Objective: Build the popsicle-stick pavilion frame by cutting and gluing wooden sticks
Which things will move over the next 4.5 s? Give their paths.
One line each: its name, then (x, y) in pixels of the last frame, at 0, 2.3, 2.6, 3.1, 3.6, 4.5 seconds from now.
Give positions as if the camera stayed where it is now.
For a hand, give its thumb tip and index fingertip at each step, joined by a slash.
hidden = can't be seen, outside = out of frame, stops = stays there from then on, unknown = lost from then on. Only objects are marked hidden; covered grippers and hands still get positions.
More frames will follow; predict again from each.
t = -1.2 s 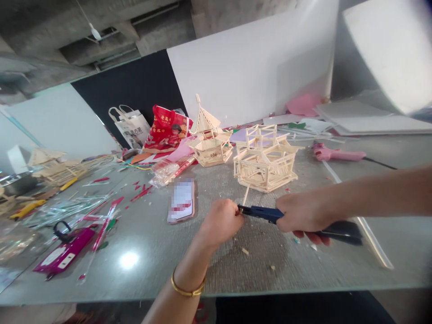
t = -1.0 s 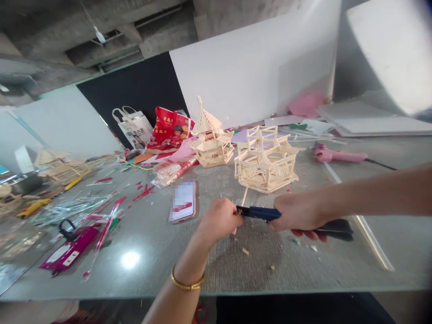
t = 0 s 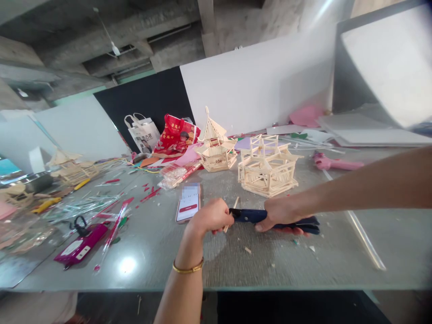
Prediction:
dark blue cutting pliers: (270, 219) outside (331, 157) (307, 160) (304, 162) (299, 167)
short wooden stick piece: (235, 206) (242, 192) (235, 191) (233, 194) (235, 193) (241, 207)
short wooden stick piece: (225, 228) (240, 192) (234, 192) (232, 194) (233, 194) (233, 204)
left hand: (229, 223)/(226, 228) (245, 188)/(244, 196) (238, 184)/(238, 193) (238, 187)/(236, 197) (240, 187)/(237, 197) (238, 201)/(232, 203)
right hand: (256, 229)/(277, 229) outside (317, 158)/(314, 164) (293, 155)/(292, 163) unknown

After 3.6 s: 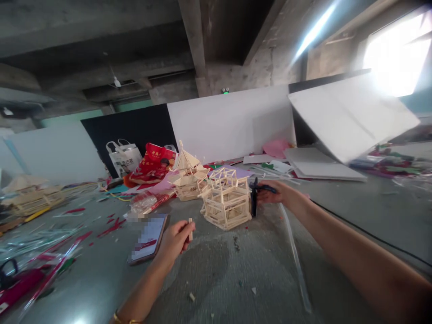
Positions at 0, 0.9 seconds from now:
short wooden stick piece: (191, 229) (199, 244)
short wooden stick piece: (189, 230) (191, 241)
left hand: (195, 223)/(194, 233) (196, 238)/(192, 239)

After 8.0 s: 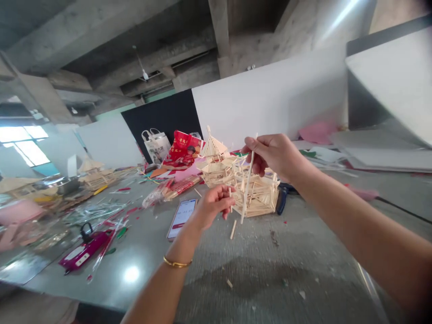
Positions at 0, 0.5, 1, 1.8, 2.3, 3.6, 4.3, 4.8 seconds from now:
long wooden stick: (249, 178) (235, 191) (220, 188) (197, 173) (215, 184) (213, 190) (217, 179) (219, 178)
short wooden stick piece: (230, 200) (233, 213) (221, 212) (210, 193) (217, 206) (217, 210) (224, 213) (223, 210)
left hand: (234, 200)/(236, 195) (236, 213)/(234, 216) (222, 215)/(223, 215) (214, 193)/(216, 191) (221, 204)/(220, 210) (220, 207)/(220, 211) (229, 214)/(225, 217) (226, 207)/(223, 212)
right hand: (244, 139)/(245, 154) (227, 158)/(234, 171) (243, 140)/(245, 155) (217, 201)/(222, 210) (234, 160)/(248, 171) (305, 114)/(298, 124) (223, 205)/(228, 209) (225, 202)/(227, 207)

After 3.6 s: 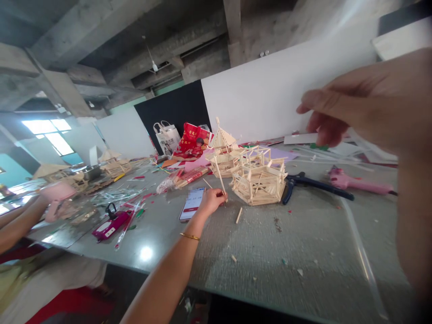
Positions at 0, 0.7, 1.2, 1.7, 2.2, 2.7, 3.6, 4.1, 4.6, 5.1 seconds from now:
long wooden stick: (221, 179) (225, 168) (227, 167) (224, 177) (228, 175) (198, 165) (203, 163) (205, 167) (206, 167) (208, 159)
short wooden stick piece: (224, 197) (231, 199) (230, 196) (226, 197) (228, 196) (218, 182) (214, 183) (216, 184) (217, 187) (216, 182)
left hand: (227, 195)/(227, 199) (235, 200)/(232, 203) (232, 193)/(230, 198) (229, 195)/(228, 197) (231, 199)/(230, 198) (222, 182)/(222, 180) (214, 177)/(218, 180) (218, 179)/(220, 180) stops
right hand: (313, 102)/(307, 114) (230, 192)/(235, 195) (232, 189)/(234, 193) (239, 163)/(248, 170) (243, 164)/(253, 171) (229, 190)/(235, 197) (225, 212)/(224, 213) (222, 192)/(222, 199) (220, 186)/(219, 197) (216, 191)/(218, 198)

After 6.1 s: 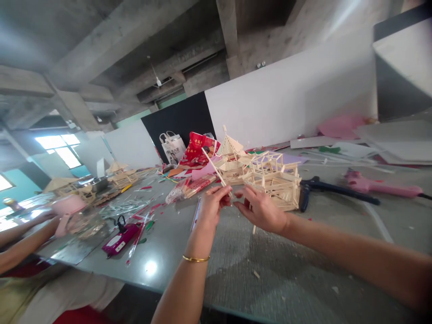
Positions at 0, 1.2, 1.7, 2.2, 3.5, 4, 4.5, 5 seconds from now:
dark blue cutting pliers: (328, 188) hidden hidden (351, 199) (285, 247) (338, 285) (298, 259) (297, 261)
long wooden stick: (217, 173) (225, 166) (225, 167) (230, 172) (302, 205) (253, 230) (237, 225) (254, 224)
short wooden stick piece: (227, 193) (236, 193) (236, 194) (243, 198) (331, 262) (247, 262) (234, 256) (271, 265)
left hand: (232, 187)/(232, 189) (240, 189)/(239, 195) (239, 189)/(239, 195) (246, 195)/(247, 199) (361, 288)/(367, 311) (256, 256)/(251, 261) (242, 248)/(236, 254) (272, 252)/(275, 266)

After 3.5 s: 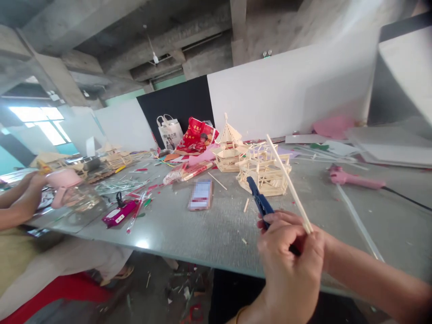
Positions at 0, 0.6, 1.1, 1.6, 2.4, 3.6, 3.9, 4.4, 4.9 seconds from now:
dark blue cutting pliers: (271, 219) (306, 240) (275, 224) (275, 224) (274, 222) (289, 235) (273, 229) (266, 222) (262, 217)
long wooden stick: (290, 184) (245, 207) (232, 203) (247, 201) (237, 198) (242, 204) (232, 205) stops
short wooden stick piece: (306, 225) (238, 231) (227, 227) (259, 231) (262, 226) (231, 229) (223, 229) (221, 227) (221, 226)
left hand: (324, 240)/(325, 255) (246, 227)/(241, 231) (235, 221)/(229, 226) (260, 222)/(261, 233) (260, 218)/(266, 232) (238, 225)/(230, 232) (230, 225)/(222, 231) (229, 222)/(222, 228) (228, 222)/(221, 228)
right hand: (269, 219)/(271, 227) (319, 265)/(317, 263) (281, 239)/(278, 244) unknown

